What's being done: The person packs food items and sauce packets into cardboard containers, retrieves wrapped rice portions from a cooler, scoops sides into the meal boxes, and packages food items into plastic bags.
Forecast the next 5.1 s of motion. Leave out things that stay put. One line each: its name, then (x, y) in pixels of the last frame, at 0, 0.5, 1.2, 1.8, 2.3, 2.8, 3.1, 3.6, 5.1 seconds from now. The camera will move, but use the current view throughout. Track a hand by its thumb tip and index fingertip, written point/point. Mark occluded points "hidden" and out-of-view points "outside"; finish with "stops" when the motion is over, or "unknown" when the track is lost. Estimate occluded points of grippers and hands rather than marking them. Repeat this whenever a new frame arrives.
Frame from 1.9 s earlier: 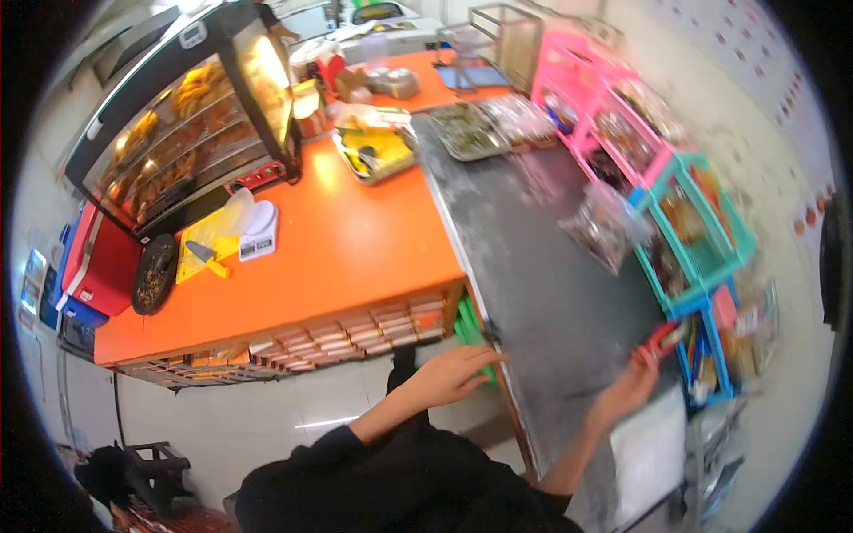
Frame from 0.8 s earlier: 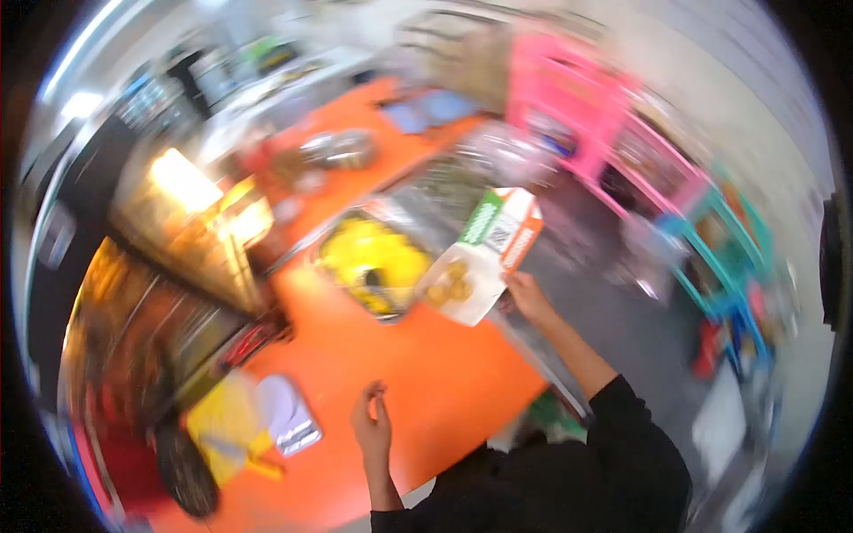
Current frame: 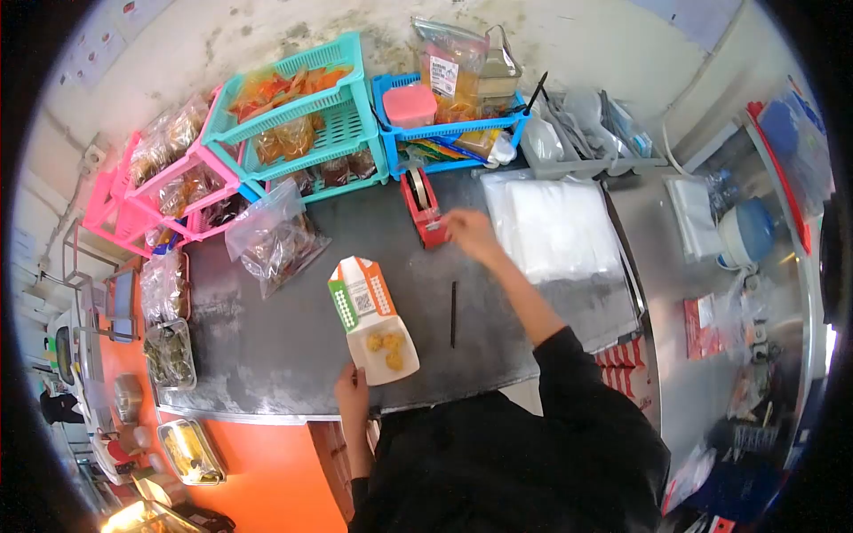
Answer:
printed cardboard food box: (373, 324) (374, 309) (381, 304) (378, 306) (376, 312) (380, 325) (380, 325) (380, 325) (380, 318)
small orange sauce packet: hidden hidden hidden hidden hidden hidden (486, 155) (494, 162) (393, 363)
green and orange sauce packet bag: (437, 149) (437, 149) (463, 148) (470, 142) (485, 139) (477, 148) stops
left hand: (361, 369)/(359, 368) (365, 355)/(363, 348) (371, 349)/(369, 350) (365, 352)/(360, 345) (365, 358)/(358, 349) (368, 367)/(364, 362) (353, 363)/(352, 358) (355, 360)/(354, 349) (351, 303)/(353, 295)
right hand: (447, 225)/(443, 225) (473, 143)/(501, 125) (475, 142)/(478, 133) (485, 139)/(479, 129) (479, 162)/(476, 150) (478, 154)/(482, 151) (491, 163)/(503, 161) (501, 155)/(499, 168) (405, 358)/(411, 351)

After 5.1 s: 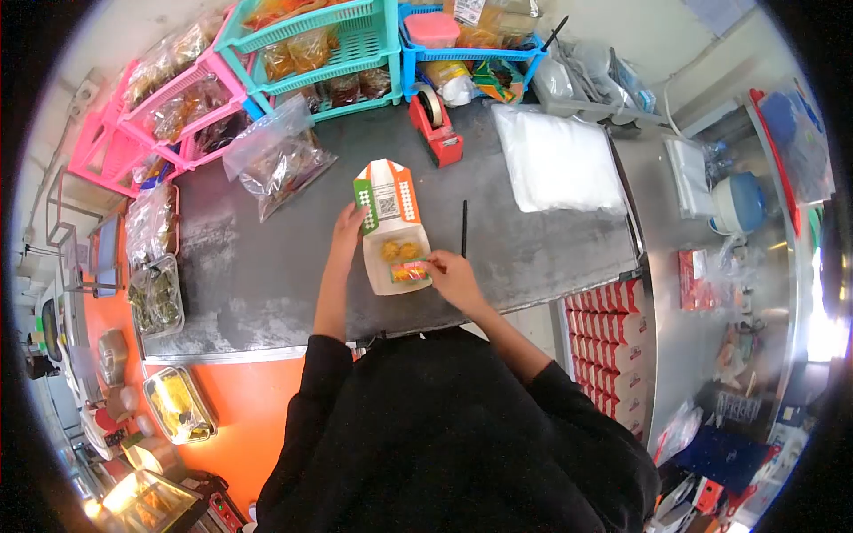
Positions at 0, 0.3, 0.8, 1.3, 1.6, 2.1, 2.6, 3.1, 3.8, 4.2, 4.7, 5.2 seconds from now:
printed cardboard food box: (392, 229) (370, 246) (395, 302) (396, 273) (395, 274) (385, 292) (386, 302) (385, 305) (375, 286) (391, 267) (392, 314) (407, 358)
strip of clear tape: hidden hidden hidden hidden hidden hidden hidden hidden hidden (451, 137) (438, 187) (405, 353)
left hand: (365, 209)/(365, 203) (351, 251)/(334, 235) (364, 325)/(378, 304) (376, 270)/(369, 261) (363, 257)/(376, 258) (399, 258)/(400, 253) (403, 258)/(403, 262) (369, 295)/(355, 291) (343, 250)/(330, 230) (374, 238)/(371, 239) (360, 313)/(367, 299) (370, 380)/(374, 360)
right hand: (424, 265)/(429, 258) (353, 262)/(356, 235) (418, 342)/(408, 335) (418, 273)/(425, 255) (414, 265)/(420, 253) (396, 284)/(411, 265) (400, 291)/(412, 280) (402, 296)/(411, 284) (467, 135)/(469, 132) (463, 131)/(457, 137) (425, 198)/(431, 198) (415, 355)/(435, 316)

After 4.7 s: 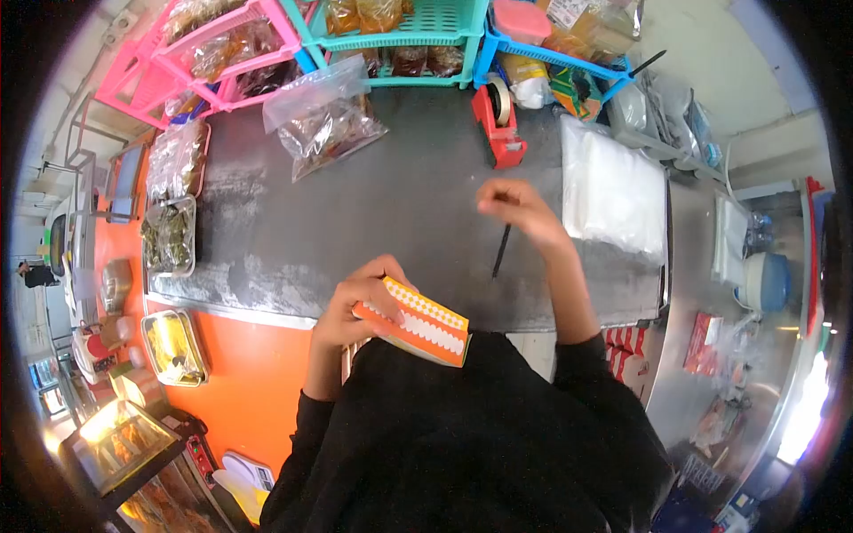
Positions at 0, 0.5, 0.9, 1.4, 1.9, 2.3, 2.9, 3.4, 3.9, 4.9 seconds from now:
printed cardboard food box: (416, 324) (420, 364) (421, 351) (436, 277) (462, 229) stops
strip of clear tape: (494, 201) (422, 370) (408, 357) hidden hidden hidden hidden hidden hidden hidden
left hand: (391, 337)/(399, 317) (386, 400)/(392, 377) (378, 373)/(387, 360) (391, 327)/(371, 323) (404, 500)/(395, 498) outside outside outside outside outside
right hand: (479, 211)/(484, 211) (432, 375)/(462, 342) (405, 364)/(403, 333) (441, 322)/(440, 302) (405, 420)/(395, 414) outside unknown

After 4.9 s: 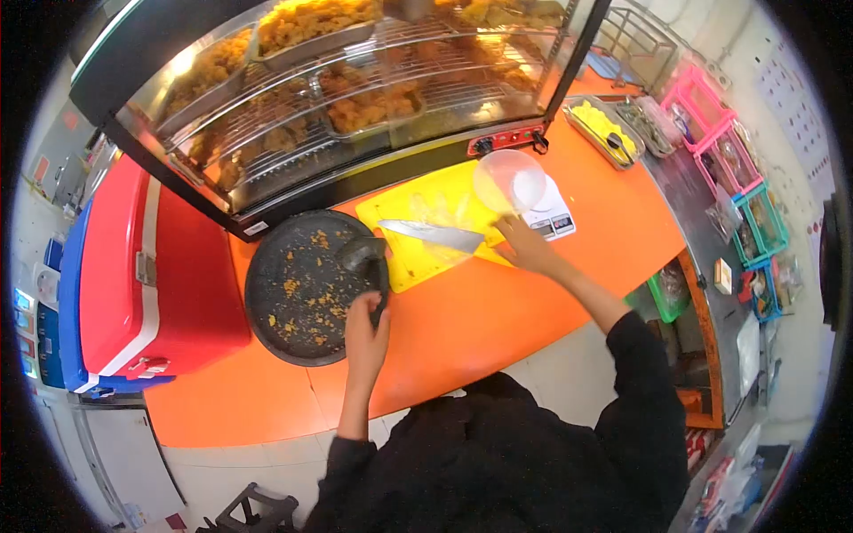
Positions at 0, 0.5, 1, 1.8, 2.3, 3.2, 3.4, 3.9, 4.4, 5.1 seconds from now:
yellow-handled knife: (456, 240) (467, 235) (483, 222) stops
translucent plastic bowl: (509, 183) (509, 183) (509, 183) (507, 187) (545, 183) stops
sliding glass door of food warmer: (253, 120) (253, 120) (253, 120) (253, 120) (253, 120) (271, 122) (274, 113) (374, 63) (368, 28) (368, 28)
left hand: (385, 311)/(377, 298) (437, 262)/(437, 259) (503, 287)/(497, 264) (550, 257)/(557, 239) (544, 238)/(548, 223) (265, 180)/(242, 170) (224, 124)/(206, 107) (336, 77)/(311, 57) (302, 271)/(290, 255) (299, 337)/(295, 318)
right hand: (497, 251)/(493, 224) (535, 259)/(530, 242) (516, 291)/(502, 273) (546, 176)/(552, 172) (581, 191)/(585, 190) (601, 250)/(617, 238) (609, 274)/(628, 262) (545, 198)/(562, 175) (222, 71)/(226, 31) (253, 47)/(278, 12)

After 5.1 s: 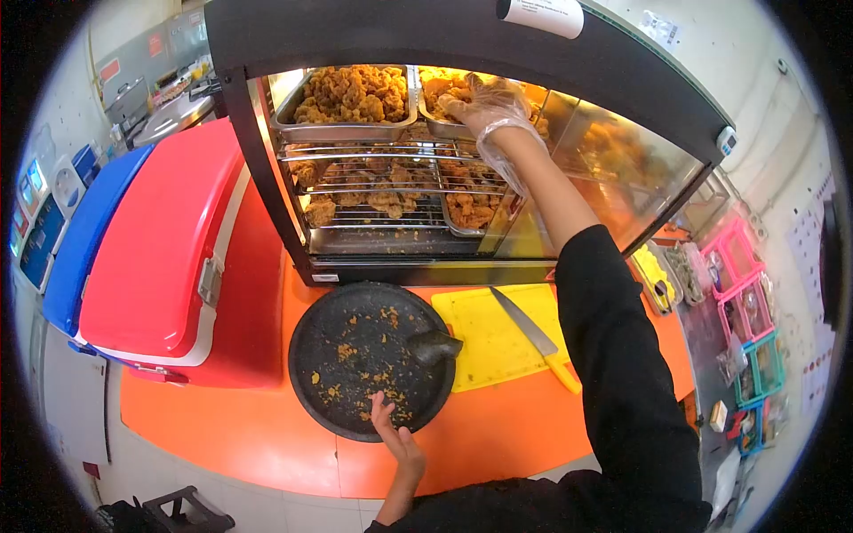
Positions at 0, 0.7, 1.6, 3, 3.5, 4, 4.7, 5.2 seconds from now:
sliding glass door of food warmer: (593, 180) (593, 180) (593, 180) (593, 180) (593, 180) (593, 180) (593, 180) (608, 194)
handful of fried chicken pieces: (469, 101) (453, 98) (468, 85) (595, 310) stops
left hand: (401, 426)/(391, 403) (394, 423)/(391, 404) (381, 430)/(379, 414) (417, 482)/(385, 486) (436, 463)/(398, 464) (439, 461)/(405, 461) (438, 475)/(399, 474) (420, 477)/(390, 472)
right hand: (444, 104)/(473, 78) (431, 98)/(438, 85) (453, 71)/(444, 52) (496, 342)/(488, 330) (435, 343)/(426, 336) (621, 306)/(621, 302) (513, 150)/(497, 123) (523, 202)/(551, 185)

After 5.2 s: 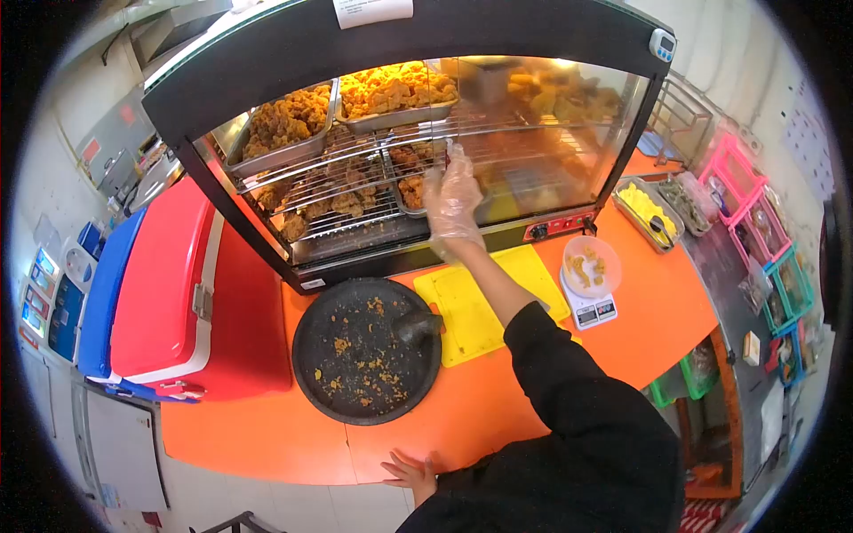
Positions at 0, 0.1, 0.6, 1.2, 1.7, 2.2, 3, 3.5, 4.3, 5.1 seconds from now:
translucent plastic bowl: (590, 266) (590, 266) (590, 266) (590, 266) (590, 266) (590, 266) (590, 266) (590, 266) (663, 259) (597, 270)
sliding glass door of food warmer: (526, 140) (509, 137) (379, 150) (367, 130) stops
handful of fried chicken pieces: (586, 268) (586, 268) (586, 268) (586, 268) (586, 268) (586, 268) (586, 268) (586, 268) (624, 289) (685, 301)
printed cardboard food box: hidden hidden hidden (614, 126) (607, 115) (593, 119) (628, 95) (705, 249) (647, 284) (678, 286)
left hand: (426, 456)/(393, 453) (428, 454)/(392, 450) (430, 430)/(402, 430) (614, 304)/(602, 295) (661, 214)/(678, 193) (656, 181)/(651, 169) (604, 153)/(591, 144) (696, 278)/(680, 273) (636, 294)/(621, 291) (660, 326)/(655, 322)
right hand: (430, 175)/(456, 150) (418, 170)/(448, 145) (429, 252)/(415, 247) (638, 193)/(637, 193) (597, 139)/(598, 124) (581, 130)/(578, 128) (626, 109)/(623, 104) (692, 230)/(687, 234) (688, 258)/(695, 239) (627, 271)/(623, 264)

